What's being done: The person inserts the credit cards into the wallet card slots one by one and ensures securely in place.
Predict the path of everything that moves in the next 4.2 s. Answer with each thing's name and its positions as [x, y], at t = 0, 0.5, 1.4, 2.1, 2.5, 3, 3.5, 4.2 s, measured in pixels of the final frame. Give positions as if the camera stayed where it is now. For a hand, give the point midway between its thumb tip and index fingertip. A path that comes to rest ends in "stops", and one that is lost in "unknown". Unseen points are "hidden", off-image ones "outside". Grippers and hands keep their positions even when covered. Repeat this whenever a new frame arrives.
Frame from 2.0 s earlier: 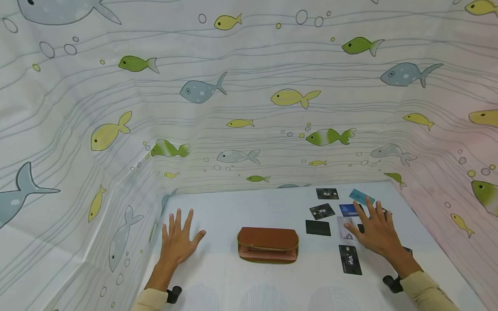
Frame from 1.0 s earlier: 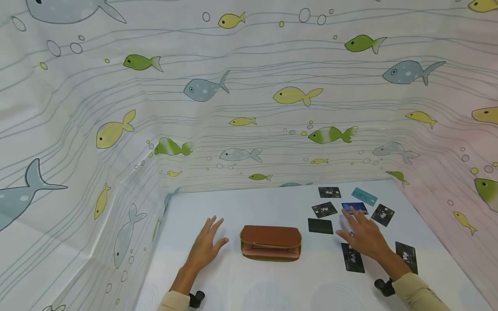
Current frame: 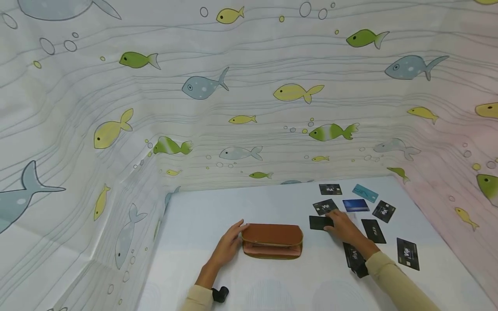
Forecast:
brown leather zip wallet: [272, 241] [273, 242] [274, 242] [278, 243] [282, 242] [285, 242] [286, 241] [279, 240]
left hand: [240, 233] [243, 234] [244, 234] [246, 242] [254, 242] [257, 240] [258, 239] [251, 250]

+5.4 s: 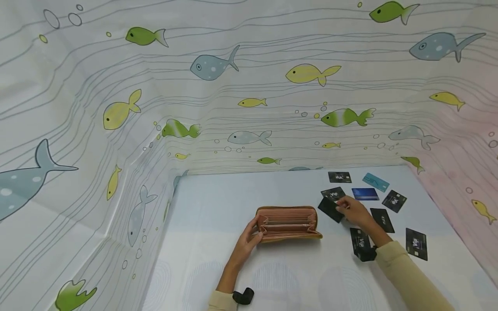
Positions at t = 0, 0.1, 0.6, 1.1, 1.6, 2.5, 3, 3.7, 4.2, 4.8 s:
plain black card: [331, 209] [332, 206] [317, 196] [294, 202] [282, 205] [273, 210] [272, 212] [271, 213] stops
right hand: [334, 207] [334, 205] [322, 197] [299, 204] [287, 206] [276, 211] [275, 211] [271, 212] stops

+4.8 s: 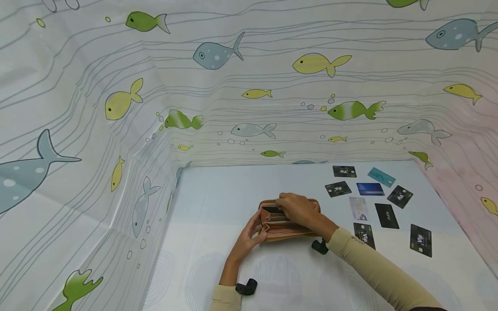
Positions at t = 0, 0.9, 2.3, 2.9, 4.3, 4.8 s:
right hand: [273, 209] [269, 210] [269, 209] [276, 212] [347, 217] [366, 231]

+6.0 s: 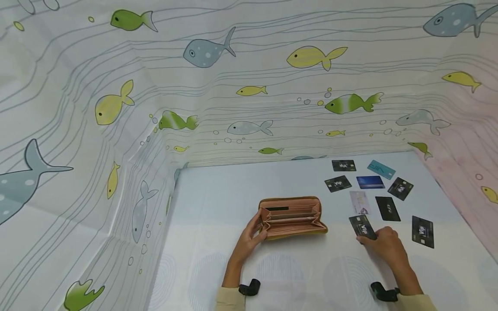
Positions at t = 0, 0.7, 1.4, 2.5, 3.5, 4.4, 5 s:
black VIP card: [363, 228] [361, 228] [347, 213] [308, 193] [302, 199] [300, 202] [300, 203]
right hand: [365, 240] [366, 230] [351, 215] [313, 194] [306, 197] [303, 201] [302, 201]

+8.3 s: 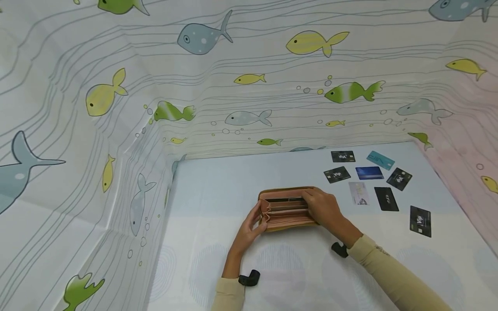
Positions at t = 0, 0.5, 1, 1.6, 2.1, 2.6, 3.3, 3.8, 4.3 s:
right hand: [301, 197] [300, 198] [300, 198] [336, 191] [360, 190] [359, 193] [361, 195] stops

